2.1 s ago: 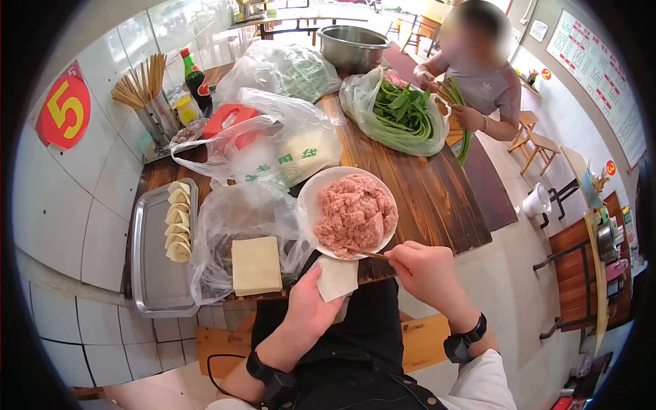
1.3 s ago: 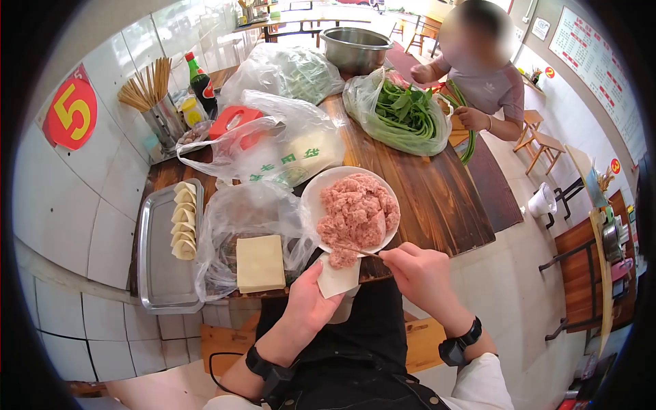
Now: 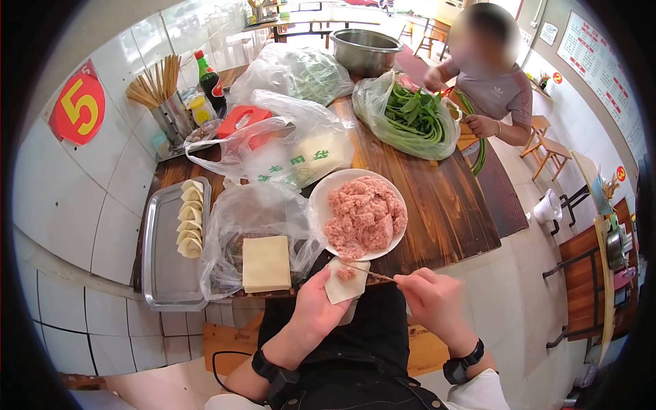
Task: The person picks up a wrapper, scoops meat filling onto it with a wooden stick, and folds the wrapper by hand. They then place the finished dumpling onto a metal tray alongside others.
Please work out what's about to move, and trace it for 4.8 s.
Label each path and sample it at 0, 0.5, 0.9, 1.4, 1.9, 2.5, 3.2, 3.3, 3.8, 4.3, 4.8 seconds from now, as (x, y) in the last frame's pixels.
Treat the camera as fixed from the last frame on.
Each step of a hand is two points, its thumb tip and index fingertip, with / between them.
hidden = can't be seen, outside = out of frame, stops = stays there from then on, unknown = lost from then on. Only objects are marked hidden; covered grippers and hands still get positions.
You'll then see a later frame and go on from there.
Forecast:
flat wooden stick: (373, 274) (377, 265) (372, 272) (371, 278) (367, 274) (369, 288) (396, 241) (383, 285) (348, 282) (375, 253) (374, 254)
dumpling wrapper: (345, 280) (342, 279) (340, 279) (336, 280) (335, 280) (334, 279) (348, 273) (345, 271) (329, 275) (324, 280) (333, 280)
right hand: (405, 284)/(401, 280) (398, 271)/(397, 271) (408, 288)/(401, 282) (402, 287)/(397, 283) (392, 276)/(388, 275) (399, 291)/(399, 291) (374, 264)/(374, 262) (364, 272)/(366, 266) (353, 291)/(352, 272) (390, 260)/(397, 256) (385, 264)/(393, 261)

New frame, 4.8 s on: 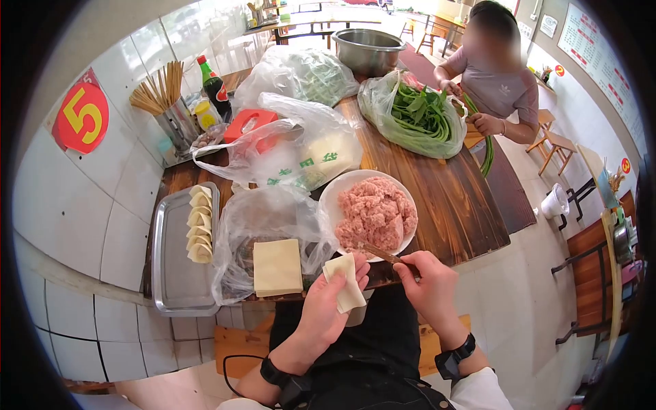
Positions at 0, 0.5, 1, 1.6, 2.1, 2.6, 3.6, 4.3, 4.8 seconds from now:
flat wooden stick: (385, 255) (386, 259) (369, 274) (327, 276) (358, 264) (378, 259) (399, 258) (383, 247) (395, 258)
dumpling wrapper: (345, 282) (348, 283) (352, 280) (349, 282) (293, 300) (198, 269) stops
dumpling wrapper: hidden hidden hidden hidden hidden hidden (279, 263) (278, 267) (323, 295)
left hand: (342, 268)/(353, 254) (330, 270)/(343, 260) (343, 271)/(348, 269) (350, 278)/(352, 264) (299, 305)/(289, 270) (197, 272)/(198, 253) (290, 280)/(284, 277) (257, 248)/(262, 252) (301, 286)/(319, 275)
right hand: (397, 265)/(404, 262) (361, 288)/(366, 282) (368, 277)/(369, 273) (361, 271)/(365, 269) (352, 300)/(360, 281) (376, 289)/(381, 286) (424, 265)/(419, 259) (411, 252)/(403, 248) (423, 262)/(421, 263)

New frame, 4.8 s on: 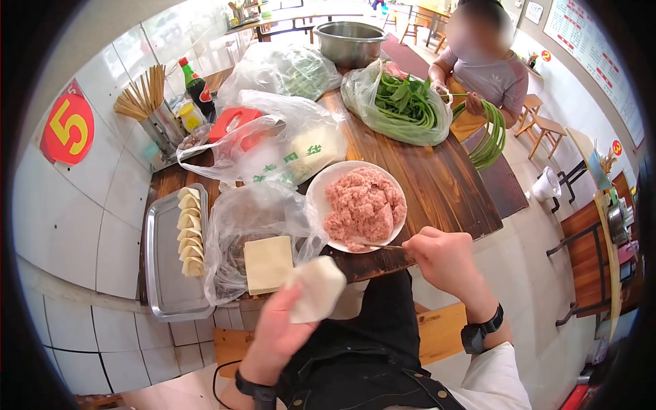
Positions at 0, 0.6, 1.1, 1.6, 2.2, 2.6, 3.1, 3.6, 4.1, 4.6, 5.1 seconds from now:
flat wooden stick: (385, 247) (376, 250) (390, 260) (398, 236) (355, 274) (377, 251) (382, 246) (351, 267) (320, 271) (344, 251) (374, 246)
dumpling wrapper: (316, 289) (348, 270) (342, 275) (353, 271) (336, 278) (337, 279) (341, 276) (347, 275) (343, 276) (302, 292) (192, 283)
left hand: (293, 281)/(311, 269) (325, 257)/(343, 247) (323, 266)/(339, 254) (332, 264)/(344, 244) (330, 265)/(338, 247) (336, 265)/(346, 251) (327, 264)/(337, 256) (345, 268)/(349, 267) (348, 275)/(349, 259) (306, 293)/(305, 268) (189, 288)/(190, 267)
right hand: (415, 250)/(412, 250) (405, 251)/(401, 249) (417, 268)/(415, 265) (379, 261)/(376, 259) (369, 288)/(370, 267) (393, 264)/(401, 258) (358, 277)/(362, 274) (365, 272)/(368, 268) (355, 265)/(359, 263) (343, 290)/(343, 279) (373, 277)/(374, 274)

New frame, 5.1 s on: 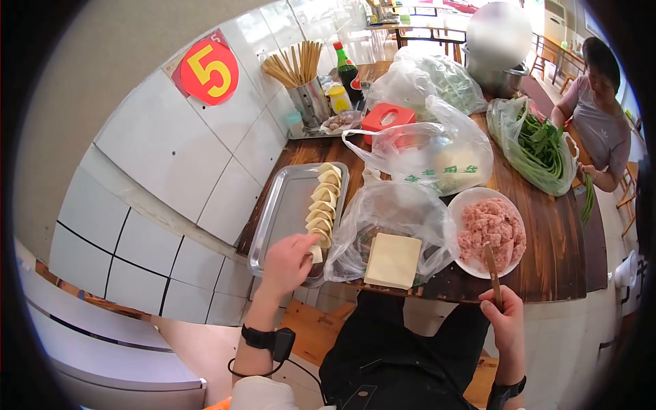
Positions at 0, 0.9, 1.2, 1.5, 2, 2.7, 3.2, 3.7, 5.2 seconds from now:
flat wooden stick: (493, 275) (504, 276) (513, 260) (499, 262) (508, 270) (493, 291) (510, 287) (499, 294) (509, 277)
dumpling wrapper: (394, 260) (394, 260) (396, 258) (377, 249) (451, 321) (460, 292) (462, 294) stops
left hand: (306, 256)/(318, 238) (405, 283)/(404, 268) (396, 271)/(394, 267) (362, 234)/(379, 230) (448, 304)/(460, 304) (450, 270)/(471, 268) (456, 276)/(470, 272) (456, 275)/(472, 272) (451, 282)/(475, 273)
right hand: (482, 303)/(484, 300) (515, 287)/(517, 281) (516, 285)/(513, 280) (521, 280)/(518, 275) (526, 281)/(523, 276) (513, 302)/(513, 299) (529, 306)/(527, 299) (521, 308)/(519, 309) (502, 305)/(503, 299)

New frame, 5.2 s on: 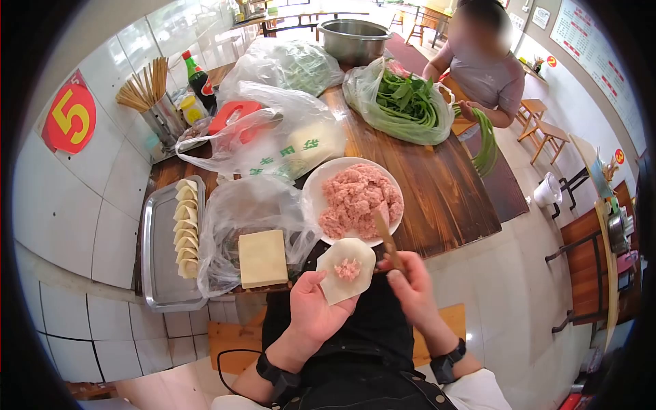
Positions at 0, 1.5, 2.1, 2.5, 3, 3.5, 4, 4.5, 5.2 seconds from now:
flat wooden stick: (387, 241) (366, 271) (370, 283) (378, 235) (313, 281) (355, 262) (371, 220) (365, 246) (370, 235)
dumpling wrapper: (345, 271) (336, 270) (332, 278) (349, 273) (335, 259) (329, 274) (334, 274) (334, 271) (333, 268)
left hand: (318, 265)/(344, 248) (315, 258)/(335, 249) (314, 266)/(335, 255) (328, 266)/(349, 250) (323, 261)/(341, 242) (325, 259)/(336, 243) (331, 261)/(344, 247) (333, 258)/(344, 244) (316, 255)/(331, 253)
right hand: (390, 271)/(390, 264) (399, 283)/(392, 276) (398, 285)/(396, 295) (371, 268)/(368, 262) (343, 284)/(341, 270) (382, 271)/(385, 259) (392, 229)/(398, 226) (385, 259)/(390, 261) (356, 262)/(354, 257)

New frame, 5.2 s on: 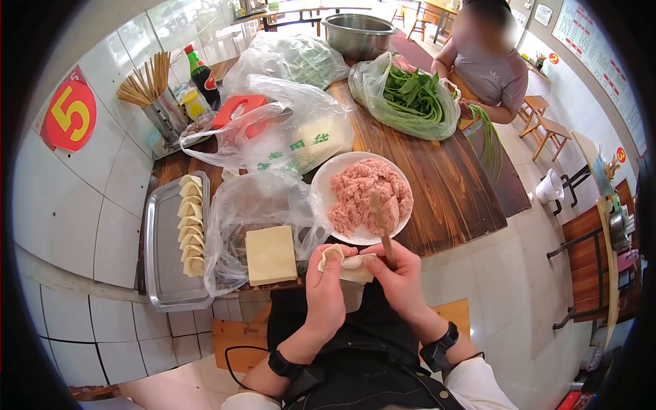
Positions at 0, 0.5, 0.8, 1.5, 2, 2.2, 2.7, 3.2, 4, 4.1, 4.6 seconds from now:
flat wooden stick: (382, 231) (327, 260) (324, 269) (357, 248) (364, 252) (363, 253) (385, 220) (389, 221) (397, 231) (394, 237) (396, 237)
dumpling wrapper: (345, 264) (352, 266) (350, 265) (215, 297) (197, 280) (196, 277) (194, 283) stops
dumpling wrapper: (271, 254) (271, 254) (271, 254) (271, 254) (271, 254) (271, 254) (271, 254) (274, 247) (263, 253) (300, 270) (358, 280)
left hand: (329, 251)/(343, 249) (352, 266)/(357, 252) (355, 268)/(358, 247) (227, 302)/(218, 273) (196, 286)/(191, 263) (195, 285)/(184, 257) (277, 278)/(270, 256) (296, 273)/(286, 262) (226, 238)/(251, 224) (252, 254)/(280, 239) (339, 271)/(358, 260)
right hand: (368, 258)/(366, 252) (365, 260)/(367, 252) (362, 255)/(363, 252) (361, 274)/(364, 267) (369, 274)/(373, 273) (368, 274)/(373, 274) (414, 234)/(413, 229) (423, 233)/(422, 234) (426, 236)/(424, 236) (421, 243)/(420, 244) (416, 240)/(420, 240)

